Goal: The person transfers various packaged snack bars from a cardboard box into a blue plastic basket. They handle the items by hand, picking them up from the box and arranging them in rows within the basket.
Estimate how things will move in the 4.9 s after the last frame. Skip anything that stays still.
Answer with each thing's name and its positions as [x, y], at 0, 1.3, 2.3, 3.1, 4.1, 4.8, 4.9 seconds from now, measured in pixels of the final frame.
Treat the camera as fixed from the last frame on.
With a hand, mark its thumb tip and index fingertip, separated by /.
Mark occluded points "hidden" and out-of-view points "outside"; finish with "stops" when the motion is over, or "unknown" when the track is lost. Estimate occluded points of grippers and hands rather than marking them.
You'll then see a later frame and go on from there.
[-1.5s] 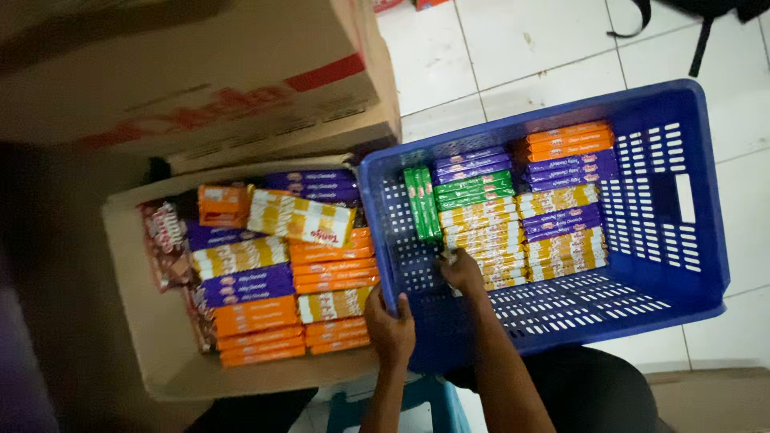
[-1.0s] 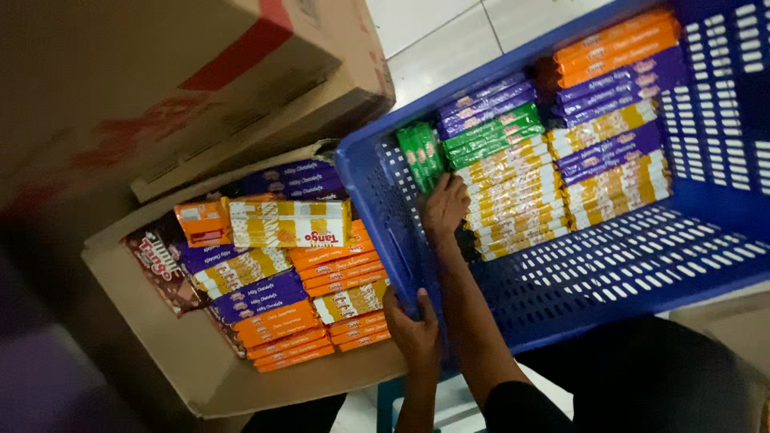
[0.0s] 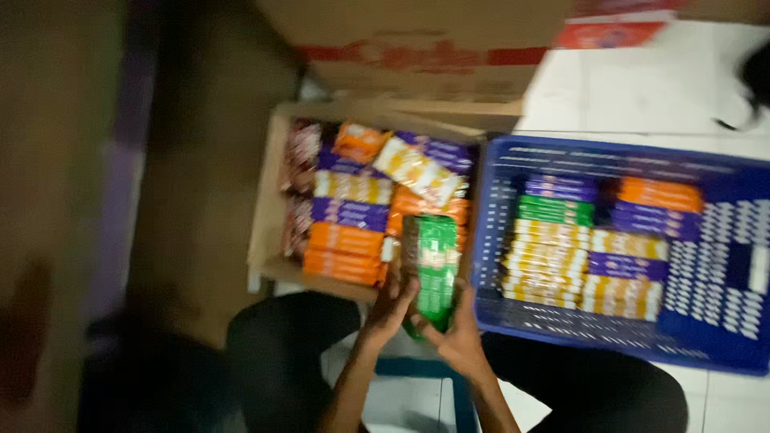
green Tango wafer packs: [433, 269] [294, 211] stops
yellow and orange wafer pack bunch: [409, 165] [409, 165] [409, 165] [409, 165] [409, 165] [383, 160] [380, 161]
left hand: [414, 283]/[404, 251] [287, 231]/[276, 209] [304, 244]/[280, 212] [291, 228]/[289, 235] [350, 200]/[320, 175] [367, 182]/[374, 137] [373, 148]/[381, 129]
right hand: [416, 318]/[445, 279] [445, 272]/[465, 273] [442, 271]/[464, 272] [443, 272]/[466, 273] [445, 272]/[476, 264] stops

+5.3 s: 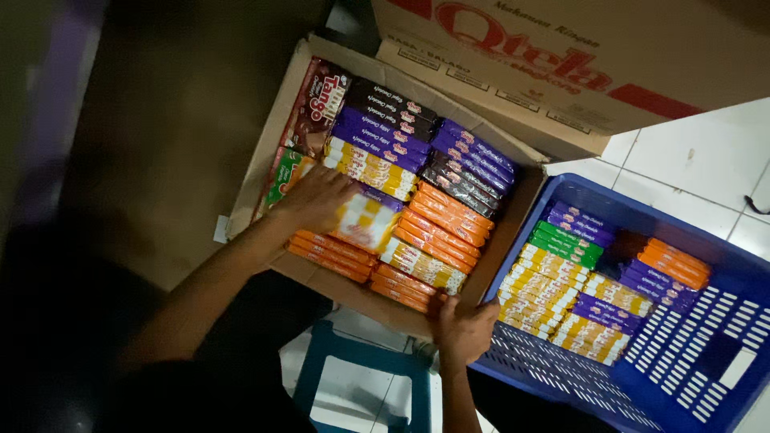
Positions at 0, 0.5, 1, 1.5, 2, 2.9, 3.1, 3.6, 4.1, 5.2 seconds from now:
yellow and orange wafer pack bunch: [349, 213] [302, 212] stops
purple wafer pack bunch: [658, 286] [658, 286] [658, 286] [658, 286] [663, 287] [608, 340] [591, 364] [412, 321] [330, 176] [348, 187]
left hand: [341, 213]/[354, 192] [422, 219]/[428, 171] [484, 208]/[490, 166] [513, 305]/[495, 270] [497, 300]/[487, 268] [499, 300]/[495, 271] [511, 305]/[497, 272] [433, 346]/[404, 285] [320, 155]/[317, 157] [507, 275]/[480, 247]
right hand: [456, 297]/[482, 306] [456, 297]/[486, 299] [458, 293]/[491, 292] [481, 337]/[479, 321] [642, 319]/[671, 295] [626, 358]/[631, 336] [625, 384]/[610, 341] [480, 342]/[460, 326] [462, 302]/[489, 300] [455, 299]/[468, 302]

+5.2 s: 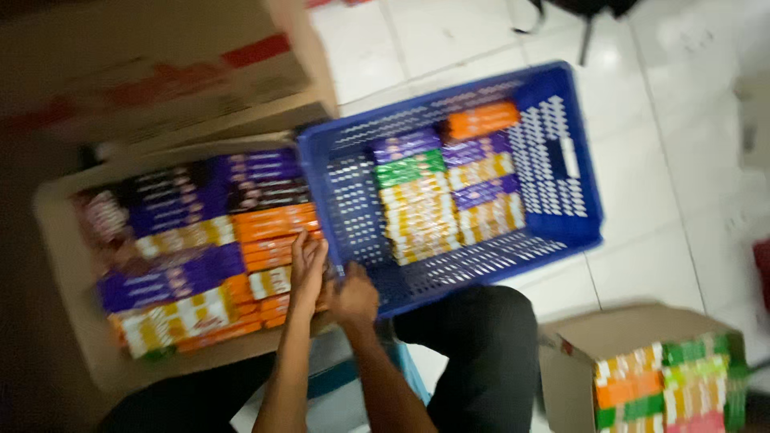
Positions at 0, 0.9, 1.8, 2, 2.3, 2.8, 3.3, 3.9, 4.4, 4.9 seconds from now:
orange wafer pack bunch: [482, 120] [477, 110] [406, 241] [373, 268] [310, 287] [108, 320] [124, 257] [112, 264] stops
left hand: [323, 238]/[305, 232] [333, 234]/[319, 228] [333, 218]/[319, 219] [331, 228]/[323, 220] [305, 306]/[269, 266] [79, 303]/[56, 284] [148, 253]/[145, 231] [259, 242]/[249, 214] [317, 218]/[307, 216] [319, 220]/[314, 225]
right hand: [331, 282]/[346, 274] [472, 152]/[477, 108] [403, 240]/[401, 219] [383, 254]/[371, 242] [292, 290]/[313, 267] [327, 276]/[346, 272] [325, 272]/[347, 267] [326, 273]/[345, 264] [365, 260]/[372, 243] [467, 209]/[487, 209]

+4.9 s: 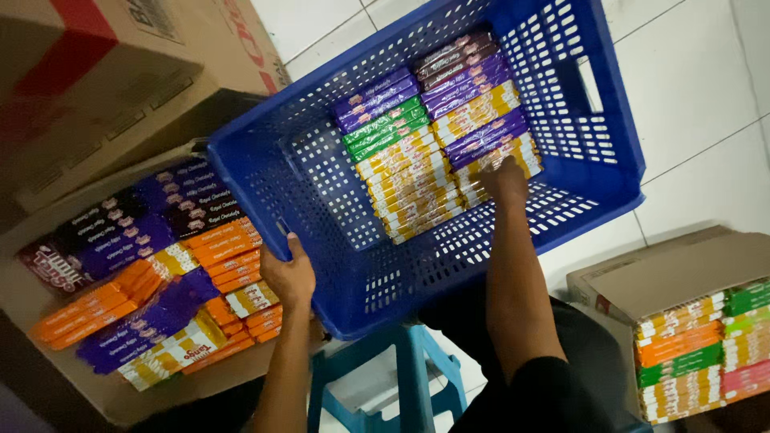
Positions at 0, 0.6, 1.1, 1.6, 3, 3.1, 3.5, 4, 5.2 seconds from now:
yellow Tango wafer pack: [505, 188] [510, 183] [511, 181] [507, 182] [254, 332] [217, 372] [166, 378] [165, 369] [156, 363]
yellow Tango wafer pack: hidden hidden hidden hidden hidden hidden hidden [356, 309] [416, 217]
left hand: [289, 236]/[285, 242] [294, 234]/[287, 239] [295, 237]/[289, 240] [293, 238]/[289, 242] [210, 343]/[251, 298] [209, 368]/[217, 350] [166, 378]/[167, 368] [183, 365]/[158, 381] [314, 280]/[307, 282]
right hand: [476, 175]/[502, 169] [447, 188]/[467, 182] [455, 198]/[461, 198] [454, 193]/[457, 199] [306, 368]/[308, 328] [271, 405]/[271, 360] [326, 361]/[332, 306] [326, 357]/[336, 309] [416, 202]/[416, 211]

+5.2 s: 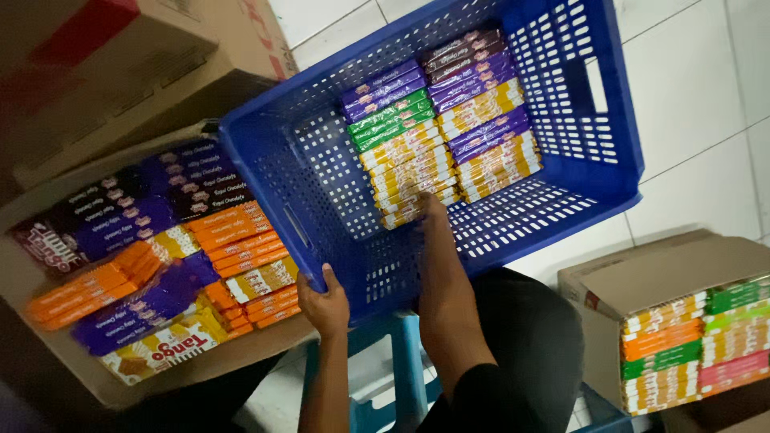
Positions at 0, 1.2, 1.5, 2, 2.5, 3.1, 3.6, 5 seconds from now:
yellow Tango wafer pack: [420, 209] [300, 292] [249, 337] [276, 323] [262, 306] stops
yellow Tango wafer pack: hidden [418, 212] [418, 212] [418, 212] [411, 216] [418, 206] [422, 216] [209, 312]
left hand: [323, 266]/[315, 269] [246, 323]/[261, 297] [258, 360]/[246, 333] [284, 329]/[291, 312] [309, 252]/[274, 240] [308, 246]/[281, 238] [308, 250]/[280, 244] [165, 379]/[160, 349]
right hand: [420, 195]/[419, 204] [306, 287]/[314, 272] [248, 353]/[256, 340] [379, 273]/[383, 271] [372, 252]/[373, 257] [401, 207]/[407, 206] [398, 205]/[415, 198] [295, 335]/[299, 321]

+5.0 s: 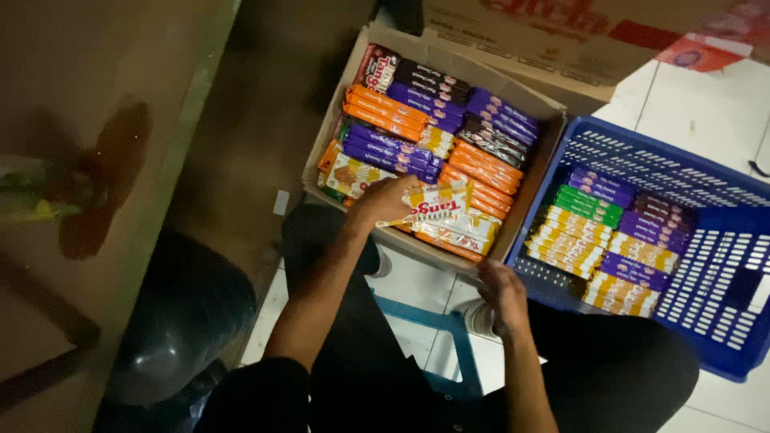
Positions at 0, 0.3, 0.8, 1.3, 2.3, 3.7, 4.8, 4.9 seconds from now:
yellow Tango wafer pack: [427, 204] [460, 223] [459, 210] [468, 216] stops
yellow Tango wafer pack: [558, 261] [558, 261] [558, 261] [558, 261] [600, 249] [467, 197] [496, 193] [496, 193]
left hand: [409, 211]/[419, 193] [437, 225]/[449, 213] [498, 230]/[505, 204] [515, 224]/[508, 208] [524, 223]/[514, 210] [461, 227]/[465, 216] [523, 227]/[511, 209] [523, 227]/[510, 210]
right hand: [493, 265]/[488, 262] [508, 281]/[504, 284] [534, 272]/[531, 276] [543, 256]/[534, 262] [600, 244]/[592, 248] [480, 260]/[515, 257] [567, 229]/[549, 245] [561, 230]/[546, 252]

